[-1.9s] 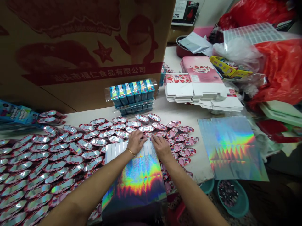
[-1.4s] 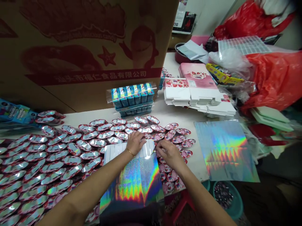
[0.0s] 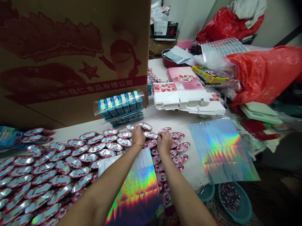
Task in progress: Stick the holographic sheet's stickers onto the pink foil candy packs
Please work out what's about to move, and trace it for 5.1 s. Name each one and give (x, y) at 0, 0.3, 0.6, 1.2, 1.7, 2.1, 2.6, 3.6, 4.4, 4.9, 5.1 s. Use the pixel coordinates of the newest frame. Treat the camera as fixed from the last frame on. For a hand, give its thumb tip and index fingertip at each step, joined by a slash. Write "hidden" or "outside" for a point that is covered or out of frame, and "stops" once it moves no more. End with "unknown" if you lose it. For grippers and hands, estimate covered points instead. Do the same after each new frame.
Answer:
holographic sticker sheet: (132, 187) (132, 191) (132, 183) (126, 191) (126, 185) (131, 195) (129, 219) (145, 224) (145, 196) (137, 188) (140, 183)
holographic sticker strip: (151, 135) (153, 143) hidden hidden hidden hidden hidden hidden hidden hidden hidden
left hand: (143, 131)/(143, 127) (112, 153)/(108, 147) (106, 185)/(100, 174) (73, 214)/(67, 181) outside outside unknown
right hand: (158, 136)/(157, 134) (161, 146)/(157, 143) (151, 170)/(151, 162) (147, 171)/(149, 148) (156, 189)/(151, 158) (167, 194)/(159, 162) outside/(160, 213) (179, 192)/(178, 192) (135, 172)/(136, 160) (90, 201)/(85, 197) (95, 200)/(90, 197)

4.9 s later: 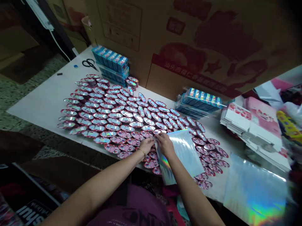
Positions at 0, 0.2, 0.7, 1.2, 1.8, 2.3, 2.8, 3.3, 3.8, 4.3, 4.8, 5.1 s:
holographic sticker strip: hidden hidden (157, 143) (127, 138) (124, 135) hidden hidden hidden hidden hidden hidden hidden
holographic sticker strip: hidden hidden hidden hidden hidden hidden hidden (158, 138) (130, 142) (121, 142) (117, 141) (117, 139)
left hand: (157, 141)/(156, 140) (158, 141)/(157, 140) (149, 140)/(150, 140) (122, 135)/(123, 137) (119, 132)/(118, 130) (141, 137)/(139, 131) (154, 141)/(150, 138) (150, 135)/(151, 136) (121, 138)/(126, 141) (117, 139)/(118, 141) (112, 139)/(112, 141) (113, 138)/(114, 138)
right hand: (158, 139)/(155, 135) (159, 141)/(155, 137) (163, 141)/(163, 144) (133, 137)/(132, 139) (130, 136)/(131, 136) (153, 134)/(149, 130) (158, 141)/(155, 139) (163, 136)/(162, 139) (137, 139)/(138, 141) (127, 140)/(128, 142) (122, 141)/(122, 143) (123, 141)/(123, 143)

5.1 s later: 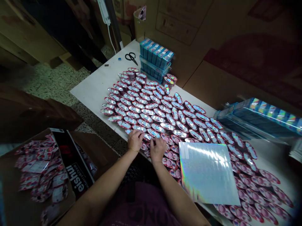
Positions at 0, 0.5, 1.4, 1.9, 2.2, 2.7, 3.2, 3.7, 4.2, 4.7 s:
holographic sticker strip: hidden hidden hidden hidden (203, 160) (159, 153) (141, 144) stops
left hand: (144, 134)/(144, 133) (141, 133)/(141, 132) (186, 148)/(184, 142) (186, 148)/(184, 143) (187, 144)/(185, 143) (156, 151)/(155, 151) (137, 141)/(138, 138) (136, 141)/(137, 136) (139, 140)/(137, 134) (188, 147)/(187, 140)
right hand: (153, 139)/(152, 141) (155, 145)/(151, 139) (195, 150)/(191, 147) (194, 150)/(190, 147) (212, 162)/(210, 165) (167, 152)/(165, 154) (147, 147)/(146, 148) (146, 148)/(148, 148) (160, 154)/(156, 150) (195, 145)/(190, 139)

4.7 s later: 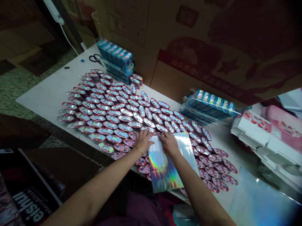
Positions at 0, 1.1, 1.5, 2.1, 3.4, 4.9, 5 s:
holographic sticker strip: hidden hidden hidden hidden (176, 149) (131, 143) (131, 143)
left hand: (154, 142)/(153, 135) (134, 138)/(134, 136) (131, 134)/(132, 130) (131, 139)/(135, 134) (164, 140)/(162, 137) (125, 143)/(127, 138) (125, 146)/(128, 141)
right hand: (160, 139)/(157, 134) (145, 140)/(145, 141) (141, 138)/(140, 141) (150, 144)/(146, 138) (178, 145)/(176, 146) (138, 151)/(137, 145) (138, 152)/(134, 145)

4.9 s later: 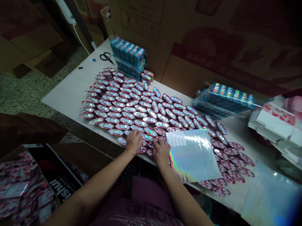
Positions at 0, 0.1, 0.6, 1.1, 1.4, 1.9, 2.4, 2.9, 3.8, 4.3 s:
holographic sticker strip: hidden hidden hidden (196, 146) (173, 147) (143, 149) (139, 143) (140, 142) hidden hidden
holographic sticker strip: hidden hidden hidden hidden hidden hidden hidden hidden (192, 142) (171, 154)
left hand: (143, 137)/(144, 132) (142, 140)/(145, 135) (179, 144)/(182, 133) (181, 144)/(181, 133) (158, 138)/(164, 141) (136, 145)/(139, 146) (135, 141)/(135, 137) (133, 147)/(136, 143) (183, 146)/(183, 134) (164, 149)/(165, 147)
right hand: (155, 144)/(153, 138) (155, 145)/(151, 138) (190, 133)/(186, 127) (198, 144)/(196, 144) (179, 147)/(176, 149) (148, 148)/(148, 151) (145, 142)/(145, 144) (148, 148)/(143, 143) (200, 141)/(196, 140) (178, 154)/(176, 154)

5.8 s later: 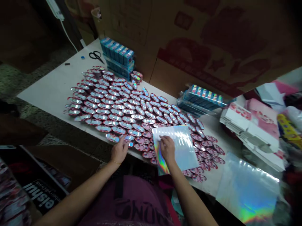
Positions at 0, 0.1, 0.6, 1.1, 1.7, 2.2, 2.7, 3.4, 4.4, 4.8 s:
holographic sticker strip: hidden hidden hidden (199, 139) (167, 128) (161, 124) (161, 125) hidden hidden hidden
left hand: (131, 141)/(130, 136) (148, 141)/(149, 134) (174, 143)/(173, 130) (184, 143)/(181, 132) (163, 125)/(161, 128) (157, 124)/(157, 126) (156, 123)/(154, 121) (183, 139)/(184, 129) stops
right hand: (162, 140)/(158, 134) (177, 133)/(174, 128) (179, 130)/(176, 127) (202, 136)/(200, 138) (172, 127)/(171, 128) (167, 124)/(166, 125) (170, 125)/(167, 123) (195, 131)/(192, 127) (190, 132)/(186, 129) (204, 135)/(202, 136)

